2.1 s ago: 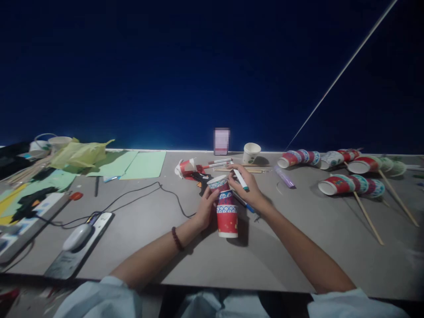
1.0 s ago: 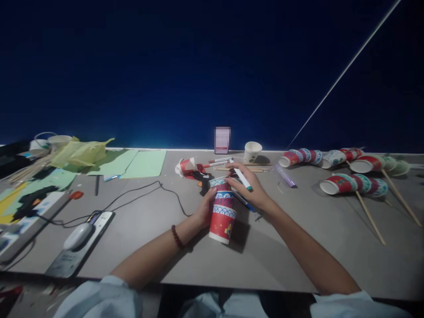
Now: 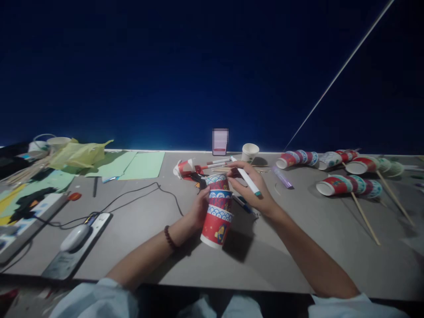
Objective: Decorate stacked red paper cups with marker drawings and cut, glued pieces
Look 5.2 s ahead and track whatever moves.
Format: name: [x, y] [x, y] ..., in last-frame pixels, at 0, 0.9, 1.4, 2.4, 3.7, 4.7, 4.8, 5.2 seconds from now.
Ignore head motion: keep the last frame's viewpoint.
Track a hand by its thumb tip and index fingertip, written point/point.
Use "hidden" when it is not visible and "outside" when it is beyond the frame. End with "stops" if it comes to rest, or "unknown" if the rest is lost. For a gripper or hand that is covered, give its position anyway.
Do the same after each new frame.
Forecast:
stack of red patterned paper cups: [218, 211] [223, 196] [227, 189] [215, 207] [224, 193] [223, 211] [221, 211] [216, 211]
white marker with teal end: [249, 182] [251, 186] [260, 182] [272, 182] [263, 187] [268, 179] [269, 176] [275, 161]
left hand: [212, 186]/[225, 191] [222, 189]/[212, 169] [230, 187]/[219, 165] [209, 174]/[231, 183] [226, 191]/[218, 166] [217, 184]/[226, 176] [214, 181]/[227, 176] [211, 179]/[233, 183]
right hand: [231, 179]/[228, 167] [234, 177]/[233, 168] [243, 173]/[242, 165] [249, 173]/[252, 164] [244, 179]/[243, 169] [249, 169]/[250, 161] [251, 167]/[252, 158] [260, 157]/[261, 149]

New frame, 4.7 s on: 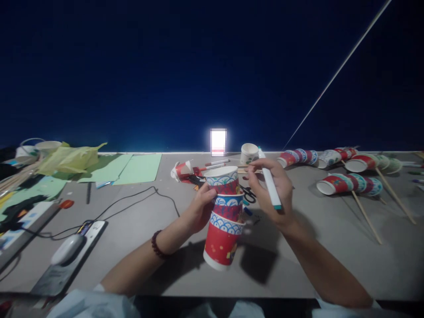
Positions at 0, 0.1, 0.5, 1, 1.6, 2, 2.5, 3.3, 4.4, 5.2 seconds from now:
stack of red patterned paper cups: [224, 218] [222, 219] [217, 219] [219, 209] stops
white marker with teal end: [271, 184] [272, 179] [276, 163] [268, 164] [248, 178] [245, 181] [244, 181] [246, 181] [246, 181] [250, 178]
left hand: [217, 190]/[226, 180] [214, 188]/[227, 181] [211, 185]/[234, 188] [216, 183]/[230, 188] [215, 184]/[228, 191] stops
right hand: [250, 173]/[251, 165] [252, 170]/[253, 161] [261, 159]/[261, 151] [255, 157]/[246, 154] [233, 178]/[233, 179] [231, 182]/[229, 181] [232, 182]/[230, 183] [232, 181]/[231, 182] [232, 182]/[231, 183] [235, 177]/[235, 177]

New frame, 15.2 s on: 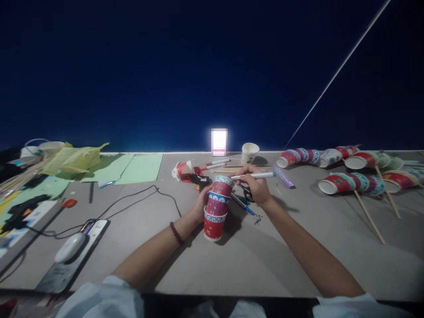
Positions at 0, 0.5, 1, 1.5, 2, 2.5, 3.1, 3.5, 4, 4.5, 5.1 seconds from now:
stack of red patterned paper cups: [217, 208] [217, 208] [217, 208] [217, 208] [218, 208] [218, 208] [216, 207] [216, 204] [217, 205] [215, 208] [204, 203]
white marker with teal end: [254, 176] [252, 177] [251, 178] [251, 178] [251, 178] [251, 178] [255, 175] [251, 178] [249, 181] [258, 188] [250, 199]
left hand: [215, 184]/[222, 190] [214, 184]/[223, 191] [214, 184]/[223, 191] [214, 184]/[223, 191] [215, 184]/[223, 193] [215, 184]/[221, 193] [213, 183]/[227, 188] [212, 182]/[227, 185] [212, 181]/[228, 186] [215, 184]/[229, 192] [196, 181]/[214, 179]
right hand: [239, 176]/[240, 178] [237, 177]/[238, 180] [236, 177]/[236, 180] [237, 179]/[236, 182] [237, 178]/[237, 181] [237, 178]/[236, 181] [241, 171]/[239, 172] [243, 170]/[238, 168] [241, 173]/[237, 173] [246, 182]/[241, 182] [241, 192]/[236, 191]

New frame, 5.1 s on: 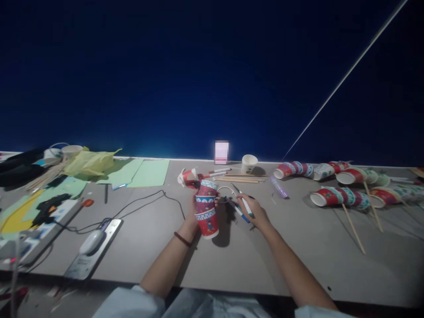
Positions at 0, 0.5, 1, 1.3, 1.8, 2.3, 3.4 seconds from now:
stack of red patterned paper cups: [207, 208] [209, 211] [206, 206] [209, 206] [216, 215] [213, 212] [216, 214]
white marker with teal end: [247, 207] [244, 206] [241, 216] [243, 216] [242, 212] hidden [246, 205]
marker with blue cap: [241, 214] [236, 216] [229, 214] stops
teal marker cap: [237, 212] [237, 212] [233, 211] [233, 208] [228, 197] [228, 197] hidden
left hand: [200, 189]/[216, 187] [203, 190]/[217, 192] [199, 189]/[214, 189] [202, 188]/[216, 189] [210, 194]/[224, 197] [207, 192]/[221, 195] [210, 193]/[223, 196]
right hand: [240, 200]/[235, 199] [240, 204]/[236, 197] [241, 219]/[231, 208] [240, 216]/[233, 209] [232, 208]/[232, 200] unknown

